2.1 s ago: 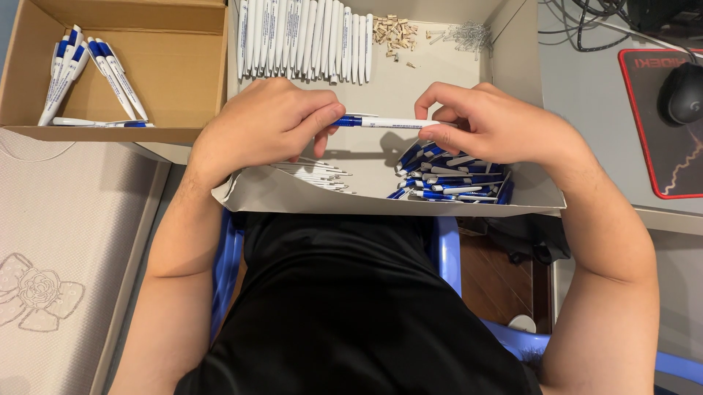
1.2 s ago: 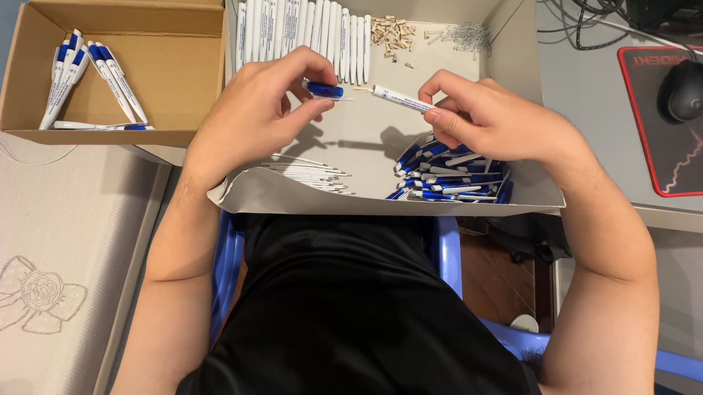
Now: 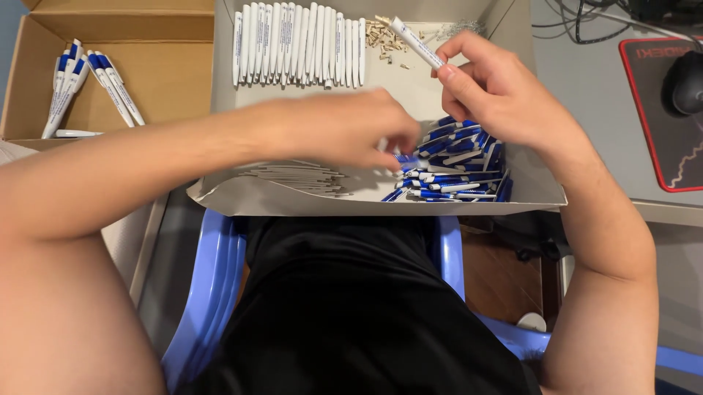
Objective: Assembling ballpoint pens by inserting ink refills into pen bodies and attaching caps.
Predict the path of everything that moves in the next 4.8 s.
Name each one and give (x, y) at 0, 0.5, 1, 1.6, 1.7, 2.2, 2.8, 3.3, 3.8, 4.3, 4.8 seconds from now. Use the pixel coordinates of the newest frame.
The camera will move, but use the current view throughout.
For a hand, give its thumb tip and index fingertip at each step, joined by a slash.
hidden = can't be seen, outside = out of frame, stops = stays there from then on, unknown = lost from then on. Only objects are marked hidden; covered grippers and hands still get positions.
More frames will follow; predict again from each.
white pen barrel: (421, 48) (420, 54) (438, 29) (430, 37) (430, 45) (420, 71) (414, 98) (414, 98) (412, 88) (411, 93) (410, 106)
thin white ink refill: hidden hidden hidden hidden hidden hidden (378, 41) (341, 68) (308, 135) hidden hidden
left hand: (399, 171)/(397, 161) (390, 55)/(346, 35) (376, 11)/(368, 15) (381, 34)/(393, 7) (380, 38)/(394, 13) (363, 67)/(348, 75) (364, 4)/(363, 28) (298, 66)/(305, 66) (275, 132)/(271, 130) (286, 159)/(280, 157) (366, 137)/(376, 135)
right hand: (441, 72)/(440, 76) (439, 75)/(438, 80) (448, 61)/(451, 68) (450, 59)/(444, 73) (450, 60)/(442, 74) (437, 76)/(432, 82) (420, 118)/(418, 122) (423, 116)/(419, 122) (427, 107)/(420, 115) (425, 107)/(417, 107) (422, 106)/(407, 99)

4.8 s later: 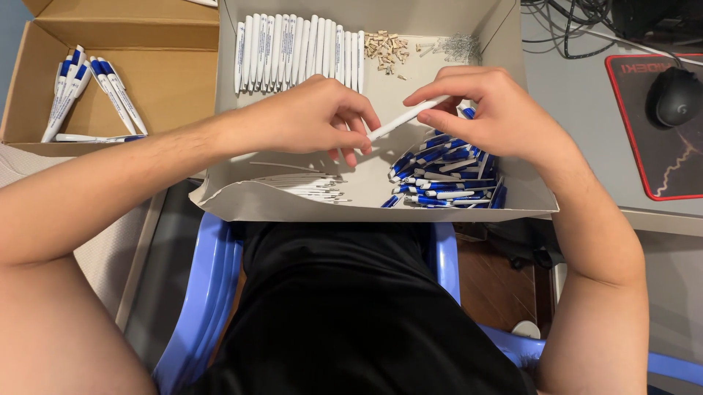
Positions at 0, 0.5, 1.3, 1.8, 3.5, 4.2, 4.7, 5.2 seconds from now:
white pen barrel: (409, 115) (403, 119) (428, 114) (414, 124) (367, 65) stops
white pen with blue cap: (124, 95) (124, 95) (124, 95) (124, 95) (124, 95) (124, 95) (154, 90) (170, 89)
left hand: (365, 144)/(376, 143) (360, 144)/(366, 143) (406, 136)/(402, 135) (424, 118)/(413, 119) (322, 36)/(331, 51) (143, 56)/(85, 70) (104, 76)/(104, 60) (122, 74)/(147, 77)
right hand: (420, 116)/(406, 109) (418, 120)/(405, 114) (417, 122)/(409, 125) (423, 104)/(420, 117) (460, 37)/(463, 47) (452, 40)/(449, 48) stops

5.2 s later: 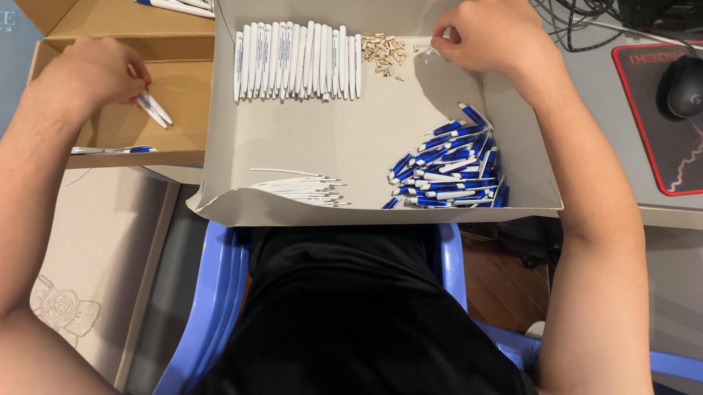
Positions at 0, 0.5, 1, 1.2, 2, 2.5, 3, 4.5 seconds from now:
white pen with blue cap: (149, 101) (168, 70) (261, 15) (351, 102) (370, 125) (373, 130) stops
left hand: (126, 86)/(150, 88) (158, 76)/(155, 69) (254, 51)/(262, 31) (322, 116)/(344, 92) (330, 140)/(340, 124) (329, 145)/(334, 129) (329, 150)/(333, 145) (330, 147)/(311, 160)
right hand: (449, 38)/(445, 47) (447, 37)/(445, 45) (449, 5)/(446, 26) (407, 86)/(387, 72) (406, 127)/(402, 136) (415, 126)/(417, 143) (418, 128)/(420, 146) (405, 139)/(405, 133)

